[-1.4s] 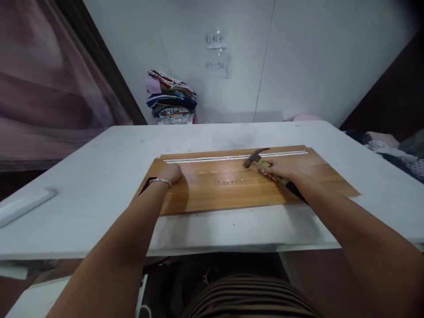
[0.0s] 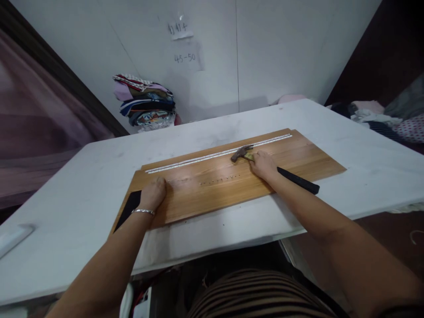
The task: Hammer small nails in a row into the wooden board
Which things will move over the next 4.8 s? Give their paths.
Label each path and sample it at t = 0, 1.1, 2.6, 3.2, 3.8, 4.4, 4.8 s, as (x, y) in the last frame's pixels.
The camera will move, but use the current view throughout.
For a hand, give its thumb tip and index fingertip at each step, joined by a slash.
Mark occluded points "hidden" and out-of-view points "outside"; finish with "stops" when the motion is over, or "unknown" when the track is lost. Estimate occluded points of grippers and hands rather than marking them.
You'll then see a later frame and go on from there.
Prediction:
left hand: (163, 183)/(163, 186) (224, 173)/(221, 173) (232, 174)/(236, 163) (233, 175)/(235, 163) (233, 176)/(235, 163) (232, 176)/(233, 162) (232, 176)/(233, 161)

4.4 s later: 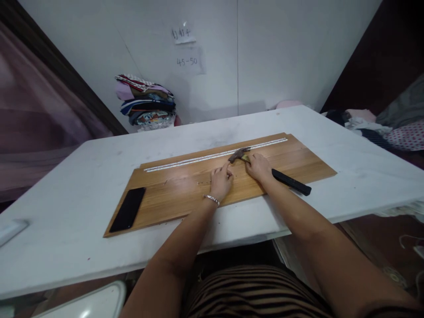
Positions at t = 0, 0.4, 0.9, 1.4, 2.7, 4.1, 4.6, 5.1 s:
claw hammer with yellow and black handle: (258, 166) (256, 162) (263, 174) (266, 179) (259, 177) hidden (259, 177) (257, 175)
small metal nail: hidden hidden (233, 166) (235, 166) (233, 175) stops
left hand: (229, 176)/(231, 163) (229, 176)/(230, 162) (231, 177)/(231, 163) (231, 176)/(232, 163) (233, 175)/(230, 161) (234, 175)/(231, 162) (195, 167)/(194, 161) (189, 175)/(189, 176)
right hand: (247, 163)/(248, 161) (248, 164)/(250, 161) (252, 170)/(253, 166) (250, 172)/(255, 165) (252, 179)/(245, 169) unknown

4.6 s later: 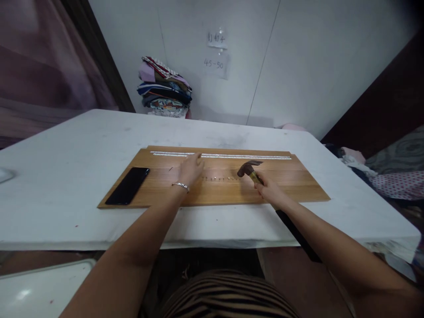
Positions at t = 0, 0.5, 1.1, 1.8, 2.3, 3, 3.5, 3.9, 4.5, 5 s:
left hand: (203, 161)/(202, 155) (193, 167)/(192, 169) stops

